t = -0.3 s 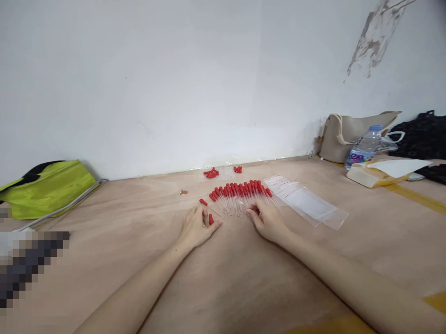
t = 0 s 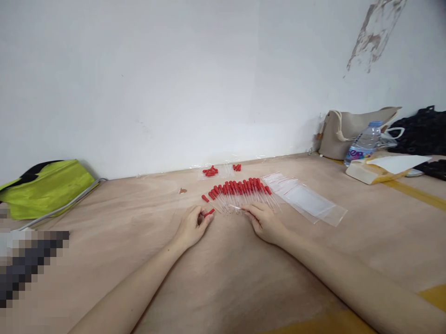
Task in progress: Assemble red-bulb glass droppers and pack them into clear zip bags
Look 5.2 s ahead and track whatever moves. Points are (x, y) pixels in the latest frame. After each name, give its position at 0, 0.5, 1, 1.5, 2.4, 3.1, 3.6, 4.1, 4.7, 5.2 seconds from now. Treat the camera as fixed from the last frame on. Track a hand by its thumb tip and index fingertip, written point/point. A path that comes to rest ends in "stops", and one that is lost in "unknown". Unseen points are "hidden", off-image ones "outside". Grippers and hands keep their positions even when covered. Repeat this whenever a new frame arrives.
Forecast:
red rubber bulb: (210, 212) (219, 218) (219, 220) (221, 226) (217, 224) (195, 192) hidden hidden hidden hidden
clear glass dropper tube: (238, 209) (233, 217) (232, 219) (233, 225) (230, 224) hidden hidden hidden hidden hidden
left hand: (212, 216)/(208, 219) (219, 220)/(222, 218) (222, 223)/(225, 224) (224, 228)/(227, 230) (223, 226)/(223, 226) (204, 196)/(198, 193) (209, 194)/(200, 189) (208, 190)/(202, 187) (212, 237)/(205, 216) (211, 246)/(208, 221)
right hand: (249, 214)/(241, 210) (245, 219)/(239, 219) (242, 222)/(237, 222) (243, 224)/(239, 227) (238, 224)/(237, 226) (240, 221)/(236, 220) (241, 222)/(237, 222) (241, 222)/(238, 223) (246, 239)/(235, 224) (287, 193)/(291, 190)

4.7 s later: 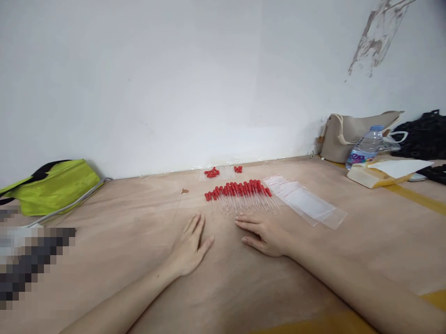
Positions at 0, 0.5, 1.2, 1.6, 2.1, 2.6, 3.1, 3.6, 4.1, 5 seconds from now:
clear zip bag: (310, 203) (312, 202) (273, 180) (212, 249) (218, 246) (219, 246) (218, 244) stops
left hand: (212, 237)/(206, 216) (211, 246)/(209, 222) (210, 234)/(209, 215) (213, 240)/(213, 231) (218, 237)/(213, 225) (225, 257)/(225, 229) (224, 257)/(223, 224) (215, 251)/(219, 224) (216, 252)/(222, 230) (216, 252)/(221, 230)
right hand: (245, 239)/(235, 225) (286, 195)/(291, 193) (277, 184)/(274, 191) (238, 237)/(243, 230) (233, 233)/(239, 223) (244, 238)/(238, 240) (242, 249)/(228, 252) (248, 279)/(227, 257) (241, 210)/(239, 212) (254, 172)/(252, 175)

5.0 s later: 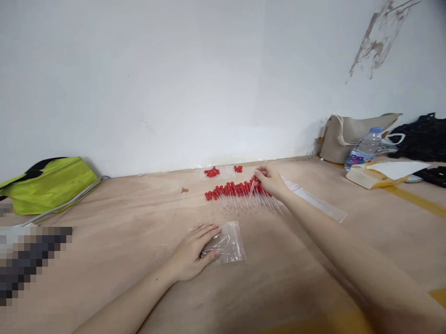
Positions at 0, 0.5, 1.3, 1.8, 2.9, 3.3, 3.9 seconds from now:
clear zip bag: (222, 243) (228, 242) (229, 238) (232, 237) stops
red-bulb glass dropper: (253, 184) (260, 218) (238, 232) (234, 236) stops
red-bulb glass dropper: hidden hidden hidden hidden (244, 187) (247, 185) (262, 214)
left hand: (218, 252)/(223, 230) (226, 248)/(229, 229) (219, 250)/(223, 229) (214, 252)/(218, 240) stops
right hand: (255, 172)/(253, 174) (269, 202)/(272, 207) (252, 227)/(252, 225) (253, 226)/(250, 230) (238, 184)/(242, 184) (246, 171)/(245, 175) (273, 199)/(276, 204)

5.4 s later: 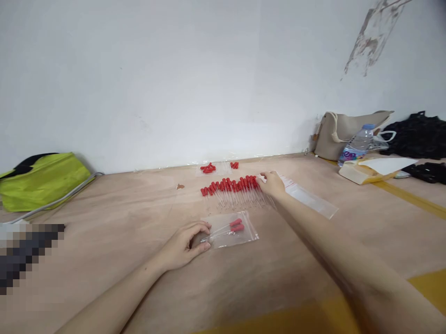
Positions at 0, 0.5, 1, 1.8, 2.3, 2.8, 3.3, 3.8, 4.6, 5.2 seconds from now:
red-bulb glass dropper: (230, 231) (230, 231) (230, 230) (231, 235) (230, 235) (231, 234) (231, 237) stops
red-bulb glass dropper: (228, 226) (228, 227) (228, 227) (230, 232) stops
red-bulb glass dropper: (266, 183) (264, 185) (264, 206) (246, 217) (228, 227) (228, 226) (228, 228) stops
red-bulb glass dropper: hidden hidden hidden hidden hidden (261, 187) (254, 185) (268, 198) (258, 209) (233, 223)
left hand: (209, 245)/(211, 236) (209, 245)/(214, 235) (209, 245)/(215, 234) (209, 244)/(215, 231) (209, 244)/(215, 229) (209, 244)/(216, 232) (209, 245)/(216, 233) (209, 245)/(215, 233) (209, 245)/(216, 234) (209, 244)/(215, 227)
right hand: (258, 179)/(260, 176) (262, 169)/(262, 173) (274, 193)/(277, 195) (257, 209)/(261, 208) (241, 222)/(241, 223) (256, 185)/(256, 182) (249, 182)/(253, 181) (269, 190)/(270, 188) (260, 204)/(265, 202) (245, 220)/(245, 220)

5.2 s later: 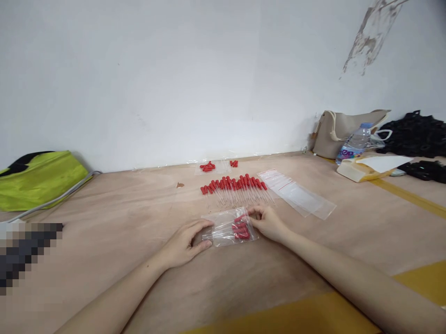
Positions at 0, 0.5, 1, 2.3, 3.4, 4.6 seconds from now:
clear zip bag: (226, 228) (228, 228) (227, 228) (226, 228) (227, 237) (176, 200)
red-bulb glass dropper: (233, 236) (234, 236) (234, 236) (232, 235) (227, 250) hidden
red-bulb glass dropper: (231, 231) (232, 231) (232, 231) (231, 231) (227, 244) hidden
red-bulb glass dropper: (231, 227) (231, 227) (231, 228) (229, 227) (227, 239) hidden
red-bulb glass dropper: (233, 221) (228, 224) (228, 224) (228, 223) (228, 233) hidden
red-bulb glass dropper: hidden (253, 187) (249, 183) (239, 215) (229, 228) hidden
left hand: (210, 242)/(215, 224) (211, 242)/(214, 233) (211, 242)/(214, 231) (210, 242)/(215, 224) (205, 234)/(212, 226) (168, 215)/(183, 205)
right hand: (245, 218)/(245, 218) (251, 186)/(250, 183) (247, 171)/(250, 175) (246, 210)/(246, 210) (242, 233)/(244, 235) (282, 192)/(288, 192)

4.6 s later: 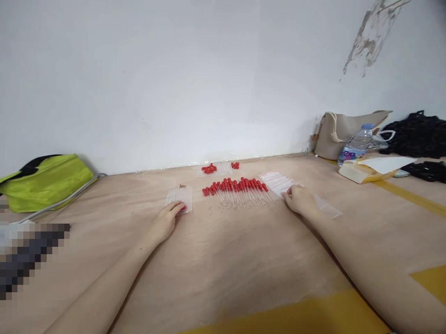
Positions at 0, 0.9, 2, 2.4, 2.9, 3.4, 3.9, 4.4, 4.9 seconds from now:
clear zip bag: (309, 199) (243, 204) (222, 267) (217, 250) (217, 242) (217, 239) (207, 236) stops
left hand: (170, 216)/(185, 206) (196, 218)/(196, 197) (212, 283)/(226, 237) (220, 253)/(213, 225) (217, 243)/(205, 223) (216, 253)/(219, 224) (205, 206)/(201, 203) (210, 201)/(209, 198) (215, 186)/(216, 186)
right hand: (284, 193)/(289, 194) (254, 219)/(256, 221) (250, 259)/(241, 260) (246, 256)/(238, 255) (242, 280)/(223, 250) (238, 261)/(230, 254) (242, 225)/(241, 229) (243, 226)/(242, 230) (244, 223)/(242, 225)

